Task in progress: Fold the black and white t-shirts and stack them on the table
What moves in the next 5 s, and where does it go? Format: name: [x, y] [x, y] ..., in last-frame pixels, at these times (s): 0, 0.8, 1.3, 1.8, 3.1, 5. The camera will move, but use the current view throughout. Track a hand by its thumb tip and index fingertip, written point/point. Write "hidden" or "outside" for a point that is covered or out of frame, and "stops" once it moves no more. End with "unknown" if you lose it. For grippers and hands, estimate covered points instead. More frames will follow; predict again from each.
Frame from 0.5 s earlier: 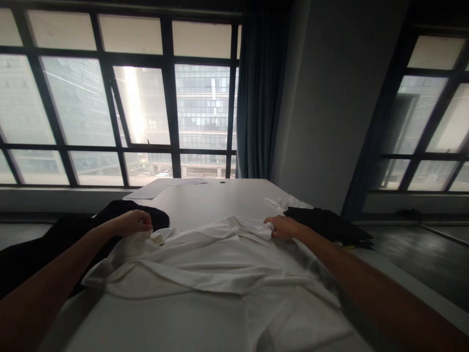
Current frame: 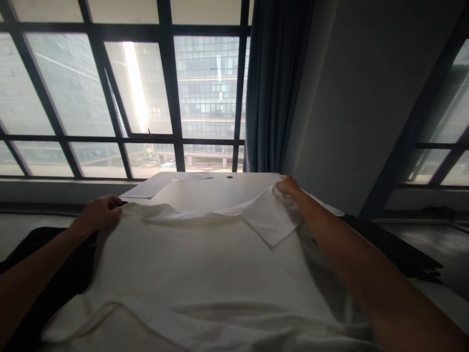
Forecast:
white t-shirt: [205, 269] [213, 268] [217, 267] [218, 258] [233, 255] [223, 266]
left hand: [123, 208]/[119, 203] [172, 250]/[178, 227] [175, 256]/[190, 227] [184, 247]/[186, 223] [116, 295]/[125, 283] [87, 306]/[100, 280]
right hand: [277, 183]/[279, 178] [263, 230]/[266, 224] unknown

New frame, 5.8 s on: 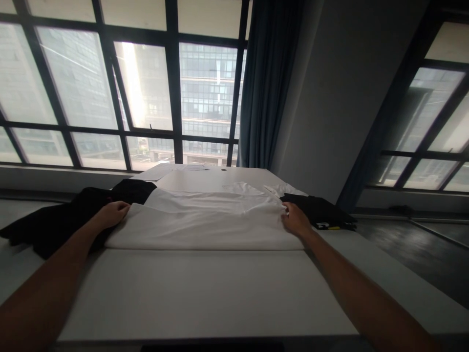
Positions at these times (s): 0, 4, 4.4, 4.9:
left hand: [131, 208]/[129, 211] [144, 218]/[145, 215] [133, 221]/[130, 221] [156, 218]/[158, 210]
right hand: [284, 213]/[283, 204] [243, 198]/[242, 194] [258, 218]/[261, 213] [269, 221]/[275, 216]

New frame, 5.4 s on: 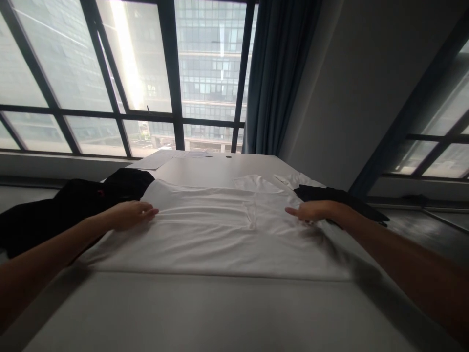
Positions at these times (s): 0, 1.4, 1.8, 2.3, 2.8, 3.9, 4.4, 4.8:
white t-shirt: [224, 223] [216, 233] [218, 236] [219, 237] [221, 235] [205, 225] [198, 215] [198, 215]
left hand: [158, 213]/[154, 216] [141, 208]/[144, 207] [130, 201]/[138, 200] [141, 216]/[148, 213] unknown
right hand: [282, 211]/[297, 216] [290, 233]/[281, 222] [295, 214]/[288, 215] [293, 245]/[286, 239] [296, 238]/[297, 235] [260, 223]/[263, 211] [246, 195]/[248, 187] [226, 206]/[235, 198]

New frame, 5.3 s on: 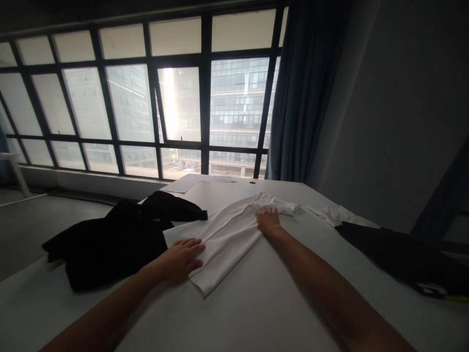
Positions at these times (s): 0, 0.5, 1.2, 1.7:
white t-shirt: [229, 235] [250, 253] [291, 276] [299, 271]
left hand: [201, 262]/[206, 248] [230, 287]/[231, 286] [246, 296]/[254, 302] [253, 262]/[248, 263]
right hand: [257, 220]/[256, 213] [272, 273]/[268, 274] [363, 329]/[339, 321] [349, 269]/[335, 272]

